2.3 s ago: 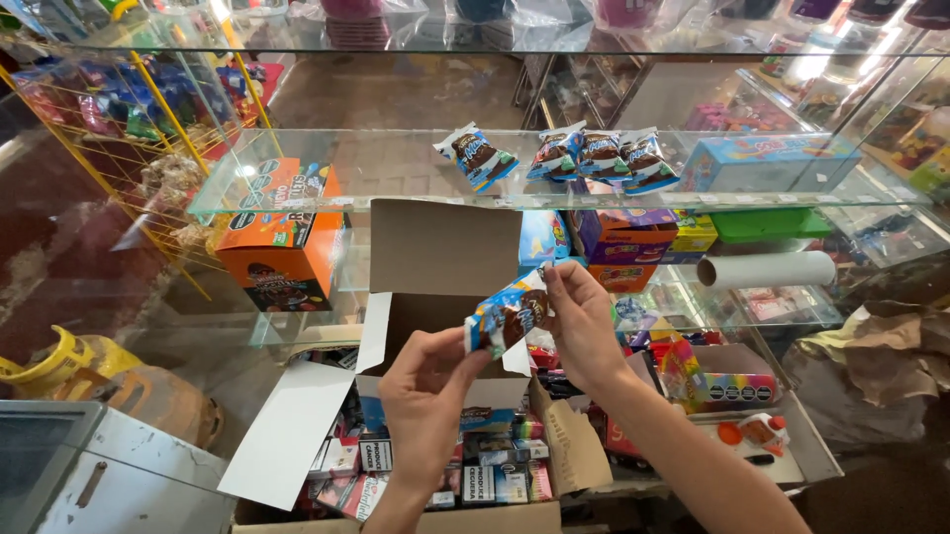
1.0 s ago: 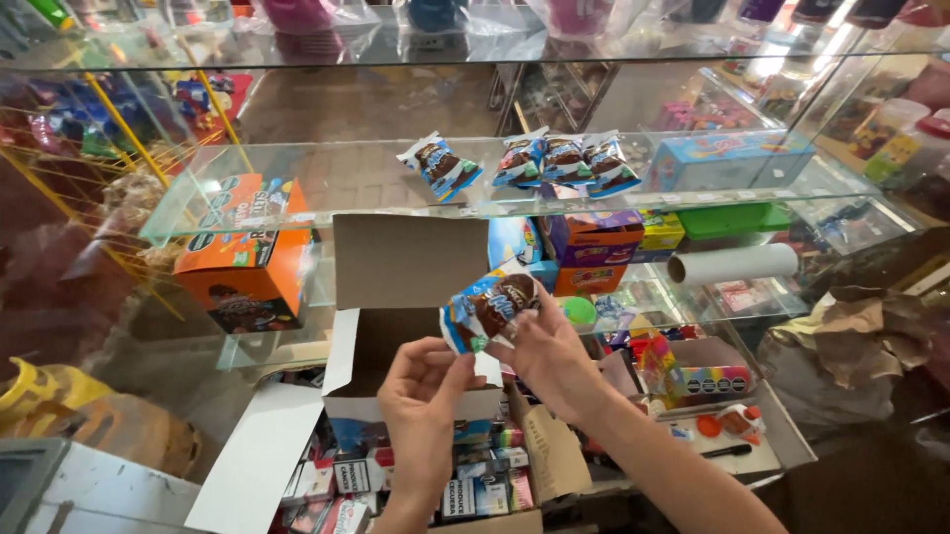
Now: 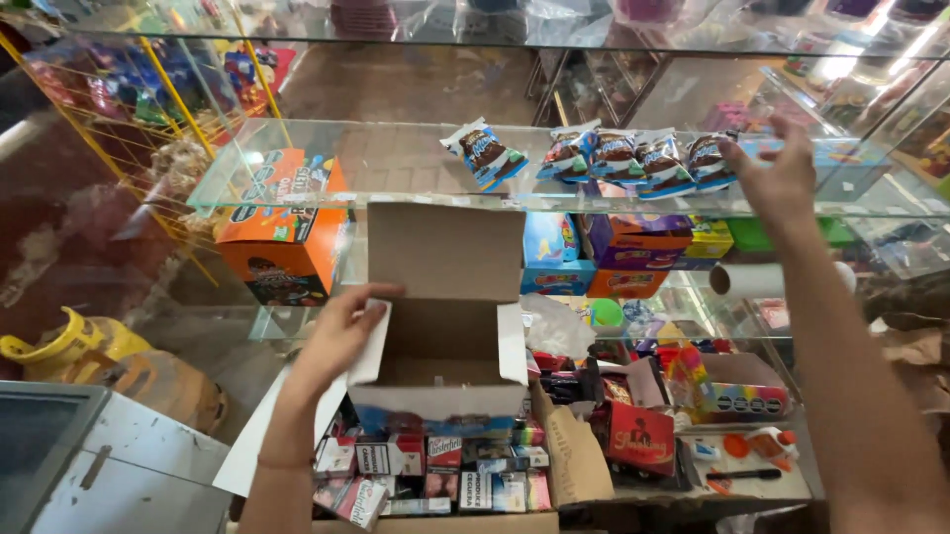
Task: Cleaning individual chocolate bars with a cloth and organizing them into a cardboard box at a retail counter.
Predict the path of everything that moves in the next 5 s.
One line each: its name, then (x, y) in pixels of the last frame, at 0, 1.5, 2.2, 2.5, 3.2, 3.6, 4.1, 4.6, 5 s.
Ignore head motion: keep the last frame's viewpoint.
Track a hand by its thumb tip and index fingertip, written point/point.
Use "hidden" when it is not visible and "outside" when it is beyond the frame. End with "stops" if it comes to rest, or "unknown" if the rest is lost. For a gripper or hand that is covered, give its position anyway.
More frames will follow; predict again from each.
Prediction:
open blue cardboard chocolate box: (441, 334) (407, 318) (394, 316) (400, 303) (405, 302) (411, 310) (411, 302) (416, 311) (407, 312)
white cleaning cloth: (554, 322) (440, 293) hidden hidden hidden hidden hidden (473, 366) (493, 364)
left hand: (381, 302)/(402, 292) (386, 371)/(367, 343) (370, 381)/(365, 353) (370, 377)/(365, 343) (378, 366)/(372, 332) (355, 360)/(360, 324) (347, 335)/(346, 298) (342, 341)/(351, 294) (336, 343)/(341, 299)
right hand: (723, 143)/(771, 120) (480, 340)/(462, 341) (457, 325)/(446, 328) (416, 350)/(414, 340) (428, 355)/(435, 353) (444, 399)/(474, 385) (431, 401)/(457, 393) (485, 357)/(504, 363) (497, 359)/(510, 366)

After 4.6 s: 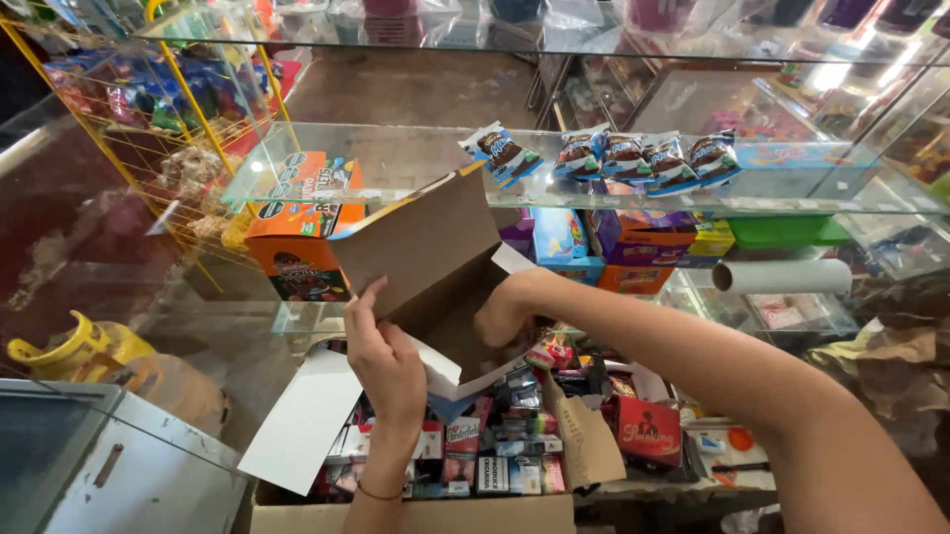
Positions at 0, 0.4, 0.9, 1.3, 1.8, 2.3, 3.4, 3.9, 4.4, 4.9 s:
open blue cardboard chocolate box: (445, 297) (436, 298) (441, 292) (435, 293) (440, 302) (450, 305) (458, 281) (461, 289) (465, 306) (461, 308)
white cleaning cloth: (494, 353) (522, 342) (498, 258) (535, 275) (446, 236) (432, 249) (439, 335) (489, 350) (501, 370) (512, 389)
left hand: (377, 324)/(386, 280) (371, 326)/(376, 284) (377, 322)/(376, 286) (389, 324)/(371, 285) (402, 327)/(379, 293) (415, 326)/(391, 296) (419, 325)/(389, 289) (421, 324)/(394, 291) (413, 330)/(390, 301) (403, 330)/(384, 295)
right hand: (504, 347)/(522, 352) (523, 340)/(533, 349) (522, 264)/(486, 257) (570, 273)/(538, 280) (476, 251)/(460, 238) (452, 245)/(433, 232) (447, 346)/(437, 332) (484, 340)/(480, 340) (490, 372)/(474, 367) (511, 404)/(505, 381)

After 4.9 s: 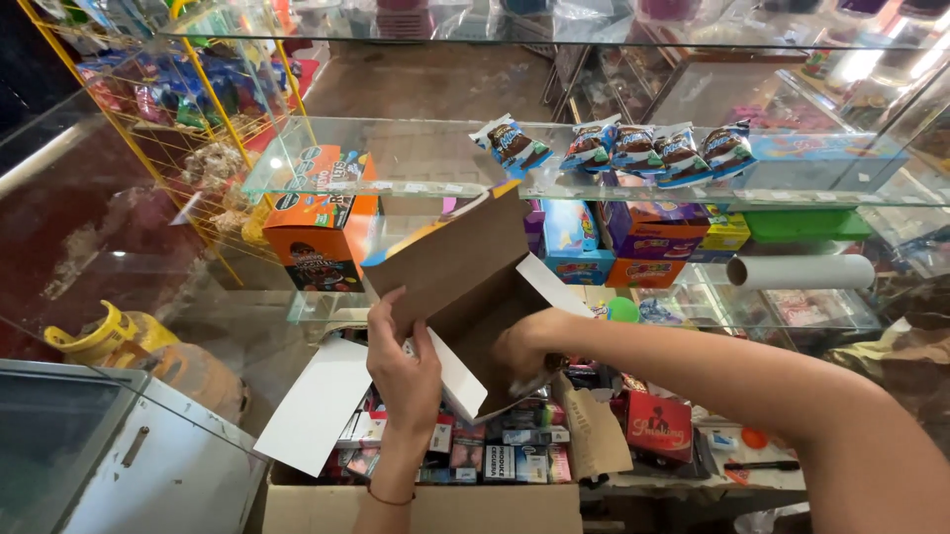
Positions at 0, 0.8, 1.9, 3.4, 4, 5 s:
open blue cardboard chocolate box: (472, 300) (416, 335) (496, 331) stops
white cleaning cloth: (522, 383) (592, 295) (626, 350) (568, 214) (596, 211) (548, 269)
blue and brown wrapped chocolate bar: (511, 145) (511, 145) (511, 145) (566, 248) (580, 251) (544, 233)
left hand: (415, 320)/(397, 286) (358, 354)/(321, 313) (472, 177)/(467, 161) (614, 253)/(582, 208) (611, 264)/(589, 214) (525, 195)/(534, 197)
right hand: (521, 397)/(516, 375) (603, 293)/(595, 267) (636, 354)/(629, 336) (592, 236)/(568, 224) (632, 237)/(599, 218) (571, 307)/(530, 298)

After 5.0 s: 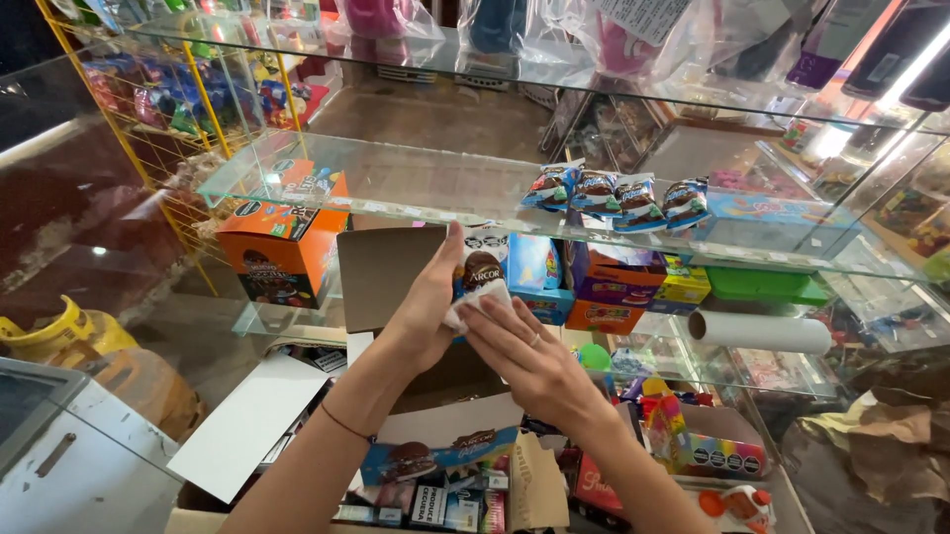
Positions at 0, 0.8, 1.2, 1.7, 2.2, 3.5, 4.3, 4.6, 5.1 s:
white cleaning cloth: (481, 304) (489, 310) (534, 290) (486, 305) (501, 265) (496, 348) (524, 379) (523, 386) (546, 393)
blue and brown wrapped chocolate bar: (481, 267) (472, 268) (497, 284) (501, 275) (483, 298) (455, 297) hidden hidden hidden
left hand: (455, 226)/(477, 231) (438, 226)/(473, 239) (461, 231)/(487, 251) (466, 247)/(525, 256) (492, 262)/(503, 249) (435, 248)/(459, 241) (450, 388)/(443, 392) (456, 394)/(456, 391) (453, 382)/(457, 390)
right hand: (501, 346)/(459, 333) (520, 346)/(477, 334) (540, 332)/(536, 275) (496, 361)/(478, 328) (498, 327)/(500, 272) (524, 370)/(511, 349) (534, 414)/(515, 397) (534, 426)/(515, 410) (546, 424)/(538, 400)

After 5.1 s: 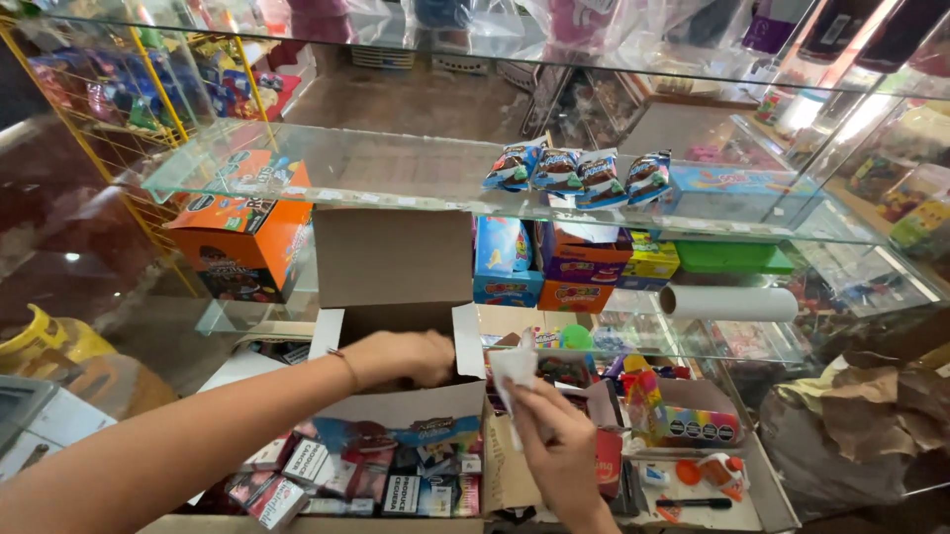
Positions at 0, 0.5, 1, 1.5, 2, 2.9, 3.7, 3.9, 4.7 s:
white cleaning cloth: (514, 374) (549, 382) (545, 373) (544, 229) (504, 246) (481, 265) (433, 289) (436, 326) (426, 318)
blue and brown wrapped chocolate bar: (515, 165) (527, 158) (531, 161) (507, 154) (464, 244) (460, 284) (435, 257) (423, 257) (443, 264)
left hand: (425, 369)/(430, 376) (528, 205)/(533, 151) (496, 178)/(522, 145) (484, 151)/(483, 138) (462, 237)/(464, 231) (461, 284)/(468, 247) (426, 235)/(443, 220) (412, 233)/(423, 220) (420, 234)/(446, 216)
right hand: (514, 405)/(506, 381) (535, 408)/(543, 402) (538, 391)/(546, 373) (527, 250)/(542, 220) (477, 252)/(492, 220) (505, 275)/(468, 257) (461, 312)/(425, 288) (457, 347)/(439, 322) (436, 350)/(408, 342)

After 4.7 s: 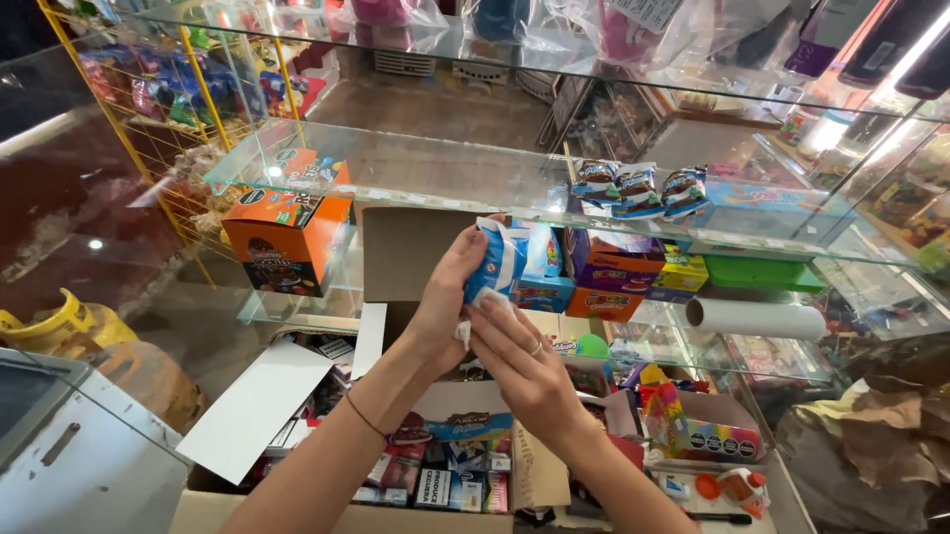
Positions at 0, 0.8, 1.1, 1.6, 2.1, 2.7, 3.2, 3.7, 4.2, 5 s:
white cleaning cloth: (479, 314) (489, 279) (531, 264) (543, 261) (546, 259) (564, 253) (489, 350) (466, 340) (540, 330) (506, 379)
blue and brown wrapped chocolate bar: (497, 264) (489, 312) (490, 279) (512, 291) (499, 303) (494, 295) (482, 282) (486, 284) (441, 275) hidden
left hand: (479, 234)/(500, 219) (480, 244)/(516, 242) (474, 242)/(495, 223) (529, 294)/(483, 225) (531, 310)/(523, 292) (496, 263)/(510, 258) (462, 248)/(464, 242) (466, 251)/(509, 292) (430, 235)/(451, 253) (458, 369)/(457, 362)
right hand: (488, 345)/(462, 336) (507, 300)/(476, 292) (539, 296)/(536, 260) (542, 265)/(537, 252) (552, 253)/(543, 255) (582, 264)/(560, 251) (504, 361)/(486, 353) (482, 365)/(462, 349) (540, 352)/(519, 353) (524, 393)/(490, 391)

